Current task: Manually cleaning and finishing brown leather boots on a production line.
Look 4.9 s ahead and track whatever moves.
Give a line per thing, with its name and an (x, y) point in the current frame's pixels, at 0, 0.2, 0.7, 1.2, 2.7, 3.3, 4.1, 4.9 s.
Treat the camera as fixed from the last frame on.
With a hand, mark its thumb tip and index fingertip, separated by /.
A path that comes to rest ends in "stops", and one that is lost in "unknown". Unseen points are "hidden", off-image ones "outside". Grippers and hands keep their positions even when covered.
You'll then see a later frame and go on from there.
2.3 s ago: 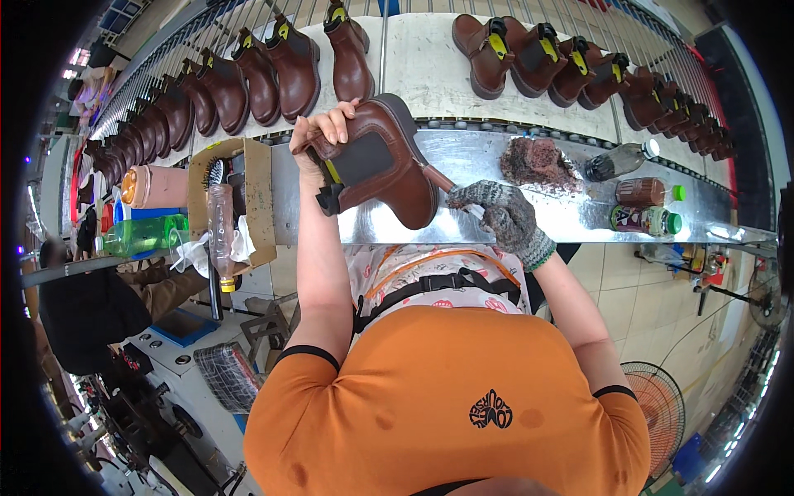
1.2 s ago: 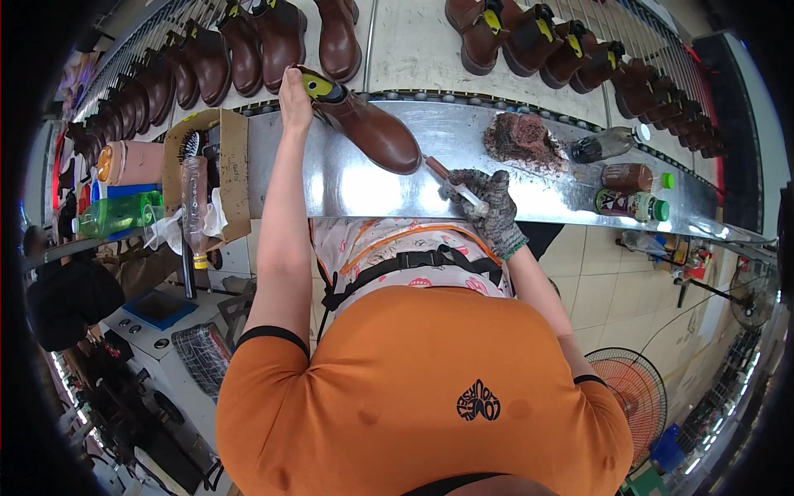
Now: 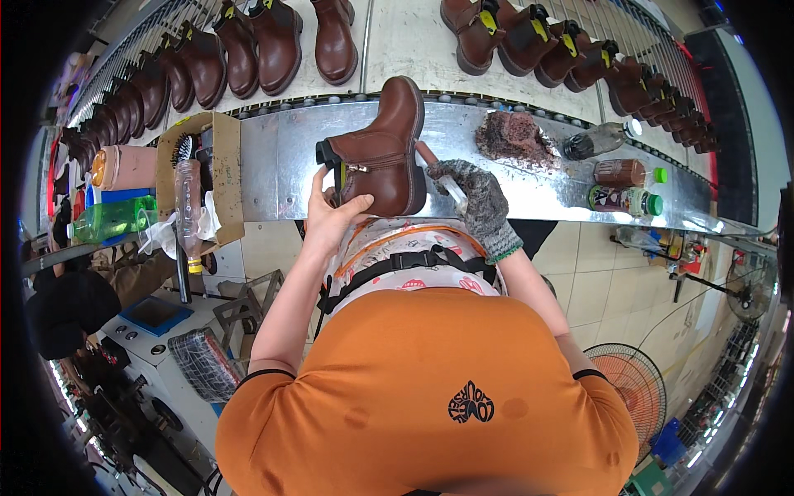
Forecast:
brown leather boot: (381, 155) (384, 155) (390, 152) (388, 140) (428, 23) stops
brown leather boot: (335, 41) (335, 41) (335, 41) (335, 41) (335, 41) (335, 41) (335, 41) (298, 11)
syringe with brown paste: (442, 175) (450, 179) (468, 211) (475, 227) (506, 194) (504, 198) (506, 184) (503, 188)
left hand: (371, 195)/(331, 167) (382, 202)/(347, 176) (400, 197)/(369, 175) (389, 173)/(367, 164) (454, 89)/(439, 78) (461, 107)/(461, 93) (380, 54)/(340, 32) (362, 39)/(322, 24)
right hand: (447, 181)/(438, 173) (454, 185)/(444, 179) (476, 233)/(471, 216) (487, 238)/(475, 234) (490, 192)/(494, 188) (489, 194)/(497, 188) (492, 179)/(491, 172) unknown

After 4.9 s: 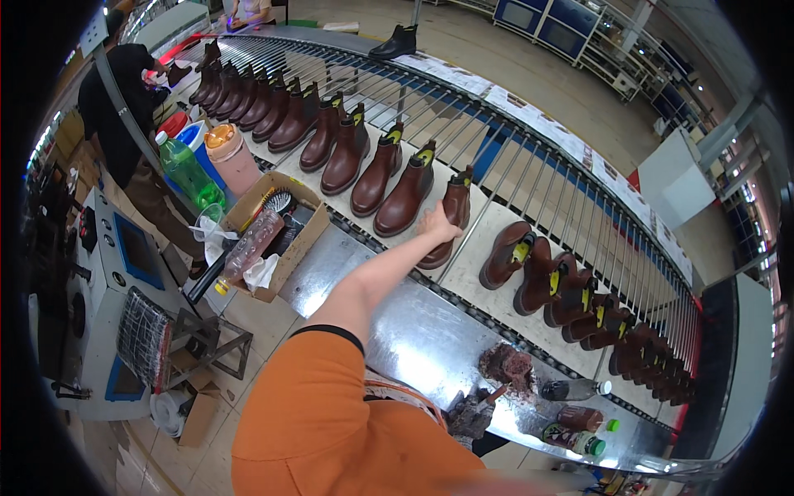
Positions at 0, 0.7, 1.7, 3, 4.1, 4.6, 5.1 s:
brown leather boot: (449, 221) (406, 321) (417, 337) (423, 347) (414, 317) (414, 311) (411, 308)
syringe with brown paste: (487, 408) (483, 409) (492, 411) (470, 373) (459, 330) (450, 328) (441, 333)
left hand: (457, 238)/(439, 203) (384, 316)/(388, 293) (438, 247)/(439, 289) (414, 315)/(413, 335) (425, 237)/(424, 276) (421, 227)/(422, 265) (410, 222)/(414, 259)

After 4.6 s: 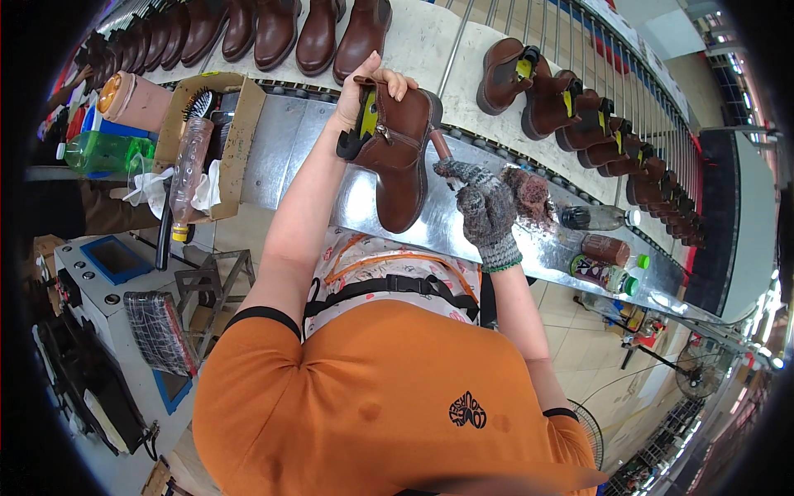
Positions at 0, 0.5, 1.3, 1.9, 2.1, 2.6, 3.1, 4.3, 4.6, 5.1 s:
brown leather boot: (396, 151) (390, 150) (364, 147) (356, 148) (356, 147) (364, 146) (366, 147) (400, 144) (400, 143) (397, 165)
syringe with brown paste: (448, 161) (438, 171) (432, 202) (519, 237) (511, 235) (423, 202) (417, 190) (464, 232) (471, 229) (479, 222)
left hand: (372, 52)/(388, 95) (357, 52)/(376, 92) (303, 67)/(328, 97) (281, 86)/(303, 112) (280, 88)/(302, 113) (287, 82)/(312, 111) (289, 80)/(316, 110) (361, 64)/(365, 69) (363, 64)/(357, 62) (367, 139)/(327, 118)
right hand: (462, 188)/(445, 169) (453, 198)/(436, 179) (443, 209)/(432, 191) (515, 247)/(529, 231) (507, 249)/(512, 235) (426, 229)/(418, 197) (430, 216)/(417, 198) (518, 232)/(469, 226) (526, 233)/(475, 224) (518, 227)/(479, 217)

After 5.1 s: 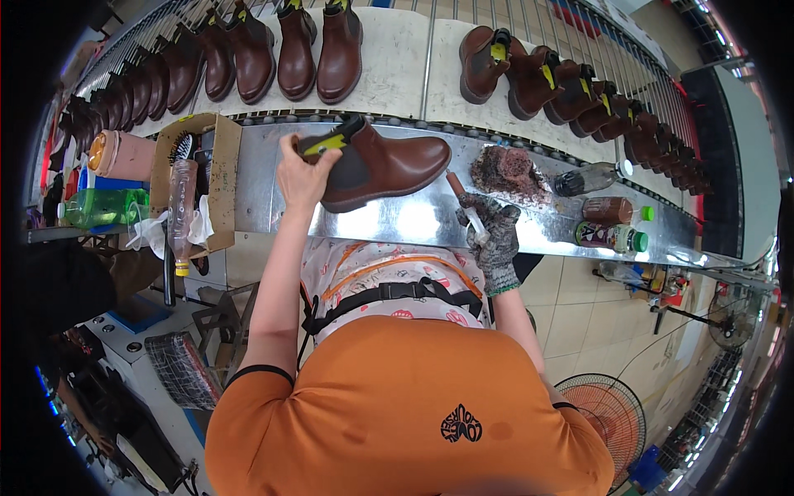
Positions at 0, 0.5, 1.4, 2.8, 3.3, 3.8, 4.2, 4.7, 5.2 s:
brown leather boot: (375, 166) (404, 185) (421, 174) (401, 180) (412, 178) (421, 178) (419, 177) (415, 177) (412, 177)
syringe with brown paste: (468, 206) (463, 218) (487, 256) (469, 114) (477, 122) (489, 127) (487, 131) (485, 134) (477, 131)
white cloth: (201, 222) (201, 222) (201, 222) (201, 222) (204, 176) (325, 152) (349, 169) (352, 135) (350, 124)
left hand: (339, 146)/(299, 135) (393, 224)/(371, 195) (409, 190)/(412, 189) (375, 200)/(356, 165) (225, 186)/(222, 189) (361, 169)/(360, 171) (381, 197)/(381, 194) (344, 121)/(344, 120) (359, 125)/(358, 126)
right hand: (509, 203)/(467, 202) (465, 238)/(464, 215) (493, 279)/(484, 267) (439, 151)/(445, 142) (449, 154)/(453, 148) (464, 155)/(463, 149) (465, 155)/(463, 149) (458, 160)/(460, 155) (446, 176)/(451, 157)

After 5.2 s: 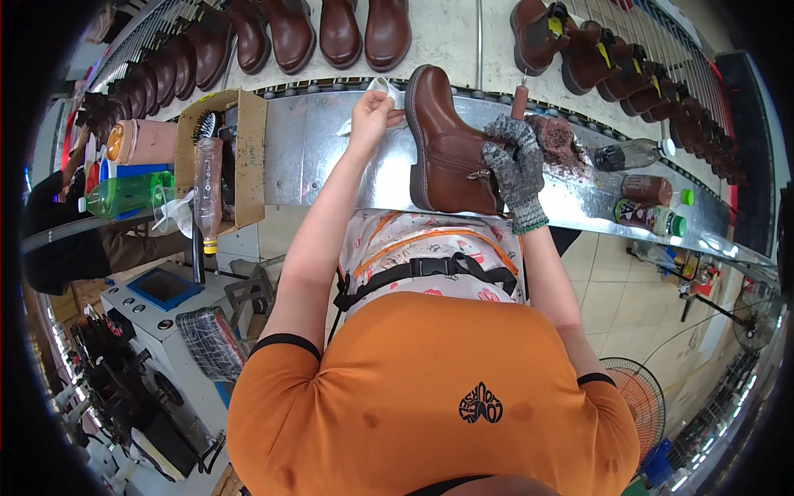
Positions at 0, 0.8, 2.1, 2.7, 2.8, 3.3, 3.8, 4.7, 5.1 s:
brown leather boot: (450, 151) (449, 161) (408, 158) (447, 151) (444, 148) (445, 150) (448, 151) (430, 141) (430, 141)
syringe with brown paste: (519, 105) (529, 176) (483, 102) (488, 67) (484, 65) (486, 67) (489, 67) (544, 45) (541, 59)
white cloth: (382, 97) (376, 97) (336, 84) (336, 84) (336, 84) (343, 68) (363, 114) (412, 74) (447, 65)
left hand: (392, 97)/(391, 98) (357, 95)/(352, 97) (393, 118)/(382, 93) (426, 118)/(415, 52) (424, 120)/(420, 51) (422, 126)/(453, 71) (425, 134)/(409, 94) (498, 96)/(515, 49) (461, 54)/outside
right hand: (486, 151)/(492, 132) (486, 207)/(489, 195) (465, 112)/(481, 92) (463, 110)/(465, 80) (461, 110)/(463, 79) (464, 112)/(463, 80) (468, 110)/(468, 80) (501, 61)/(504, 48) (503, 91)/(513, 73)

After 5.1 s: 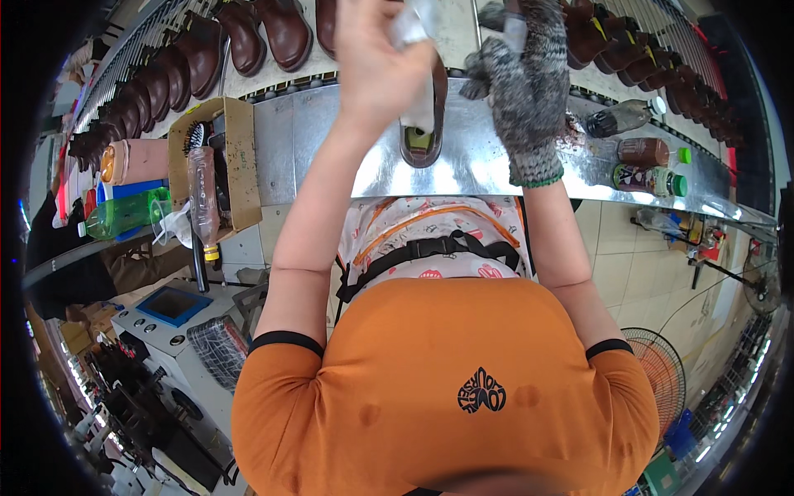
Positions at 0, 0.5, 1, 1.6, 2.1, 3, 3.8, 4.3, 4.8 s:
brown leather boot: (424, 122) (424, 122) (424, 122) (403, 120) (399, 64) (502, 131) (511, 159) (508, 160) (481, 174)
syringe with brown paste: (514, 25) (460, 50) (444, 50) (406, 41) outside (581, 83) (587, 127) (582, 146) (579, 161)
white cloth: (417, 37) (411, 32) (298, 94) (371, 167) (334, 119) (420, 194) (435, 207) (401, 117) (419, 118)
left hand: (431, 27)/outside outside (276, 75)/(272, 64) (380, 148)/(395, 120) (338, 87)/(353, 63) (420, 170)/(431, 142) (434, 188)/(450, 170) (370, 116)/(361, 98) (412, 156)/(409, 149)
right hand: (480, 61)/(488, 42) (466, 95)/(467, 34) (453, 102)/(421, 66) (427, 99)/(421, 65) (444, 42)/(451, 7) (534, 135)/(546, 100) (553, 165)/(560, 135) (555, 172)/(570, 149) (540, 197)/(546, 177)

